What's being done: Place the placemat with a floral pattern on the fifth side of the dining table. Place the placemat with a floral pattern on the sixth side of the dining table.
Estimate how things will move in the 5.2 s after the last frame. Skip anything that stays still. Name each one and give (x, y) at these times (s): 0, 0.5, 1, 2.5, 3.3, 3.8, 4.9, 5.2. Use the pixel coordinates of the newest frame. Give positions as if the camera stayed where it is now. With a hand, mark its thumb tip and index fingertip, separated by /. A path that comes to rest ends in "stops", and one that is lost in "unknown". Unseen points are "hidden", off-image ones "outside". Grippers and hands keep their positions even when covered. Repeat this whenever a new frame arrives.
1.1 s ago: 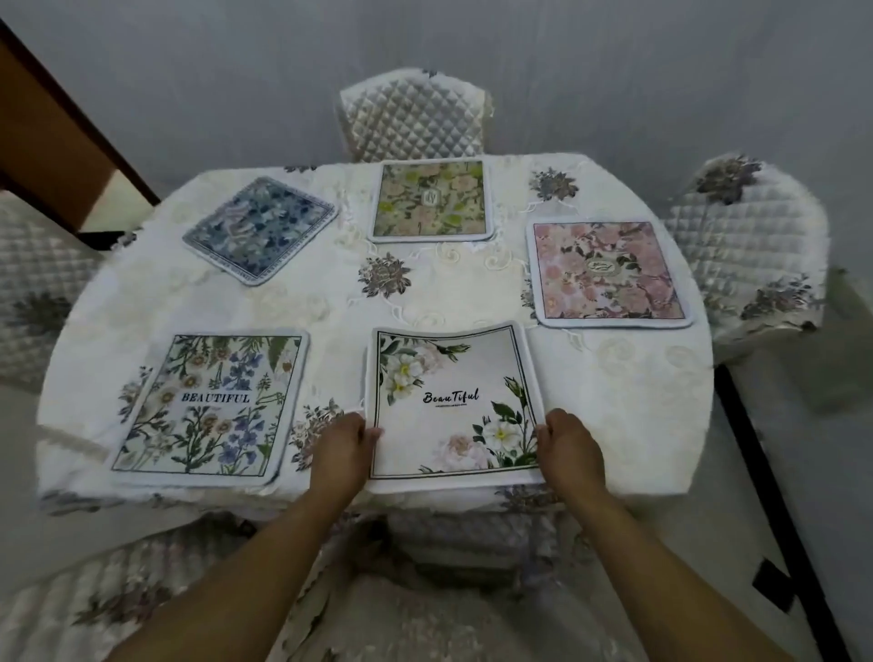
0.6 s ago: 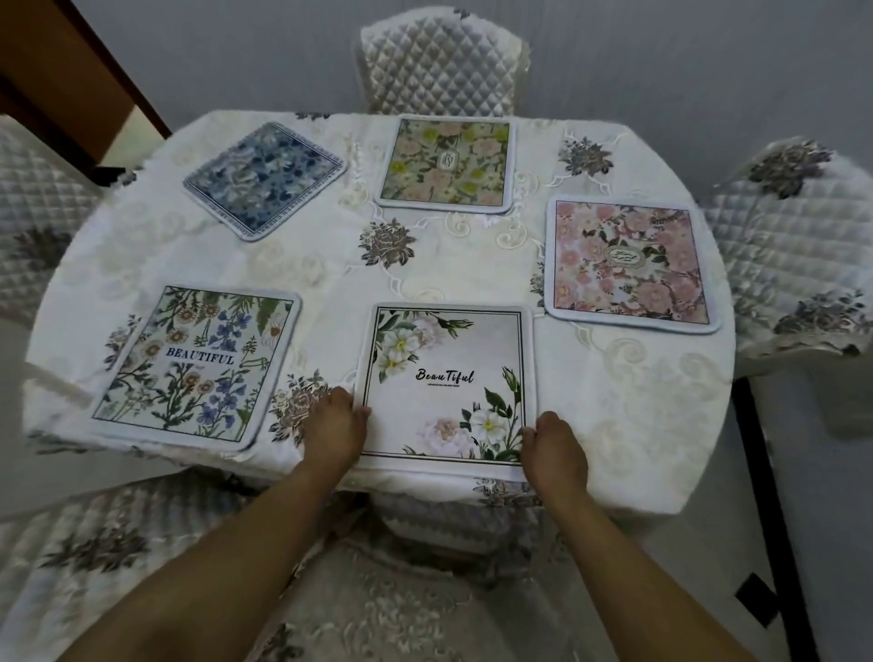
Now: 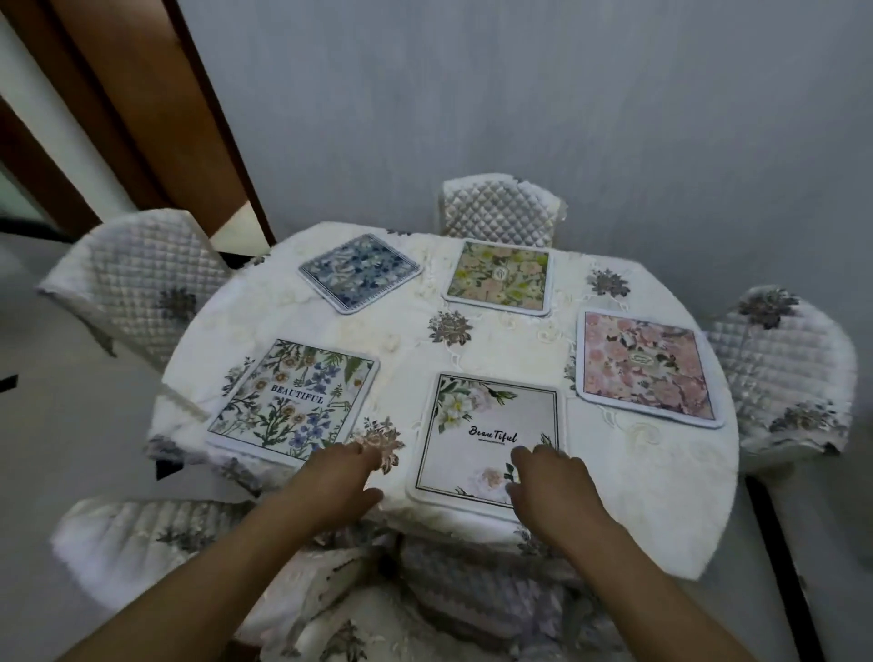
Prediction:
left hand: (382, 490)/(377, 461) outside outside outside (67, 140)/(77, 139) (180, 114)/(191, 113) (329, 169)/(341, 171) (367, 207)/(379, 211)
right hand: (511, 483)/(515, 464) (106, 552)/(139, 513) outside outside/(0, 219) (81, 156)/(103, 156) (193, 130)/(208, 132) (292, 208)/(291, 218) (308, 237)/(306, 247)

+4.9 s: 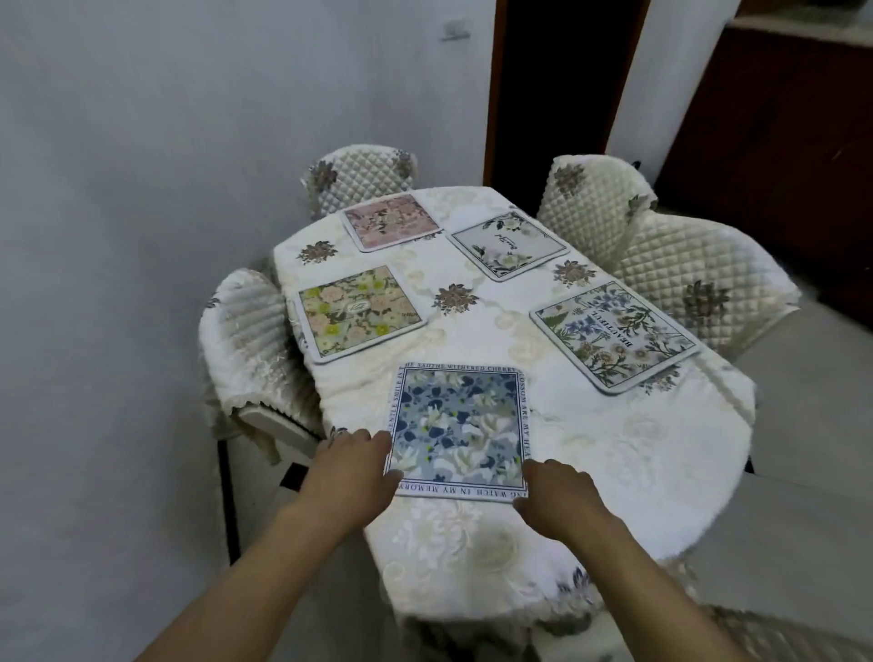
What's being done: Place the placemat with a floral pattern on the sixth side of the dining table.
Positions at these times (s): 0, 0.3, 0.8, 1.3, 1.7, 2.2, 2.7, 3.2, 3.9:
blue floral placemat: (458, 427) (458, 427) (451, 427) (455, 434) (482, 455) (483, 524) (601, 560) (671, 559) (599, 490)
left hand: (402, 463)/(385, 445) (396, 414)/(386, 402) (394, 413)/(379, 412) (390, 413)/(383, 423) (398, 447)/(395, 464) (372, 544)/(365, 565) (496, 598)/(497, 640) (590, 606)/(592, 624) (540, 530)/(548, 543)
right hand: (513, 494)/(526, 479) (505, 477)/(515, 472) (505, 448)/(531, 454) (530, 459)/(534, 464) (576, 465)/(591, 478) (616, 548)/(645, 572) (756, 571)/(802, 603) (809, 558)/(869, 580) (696, 477)/(728, 485)

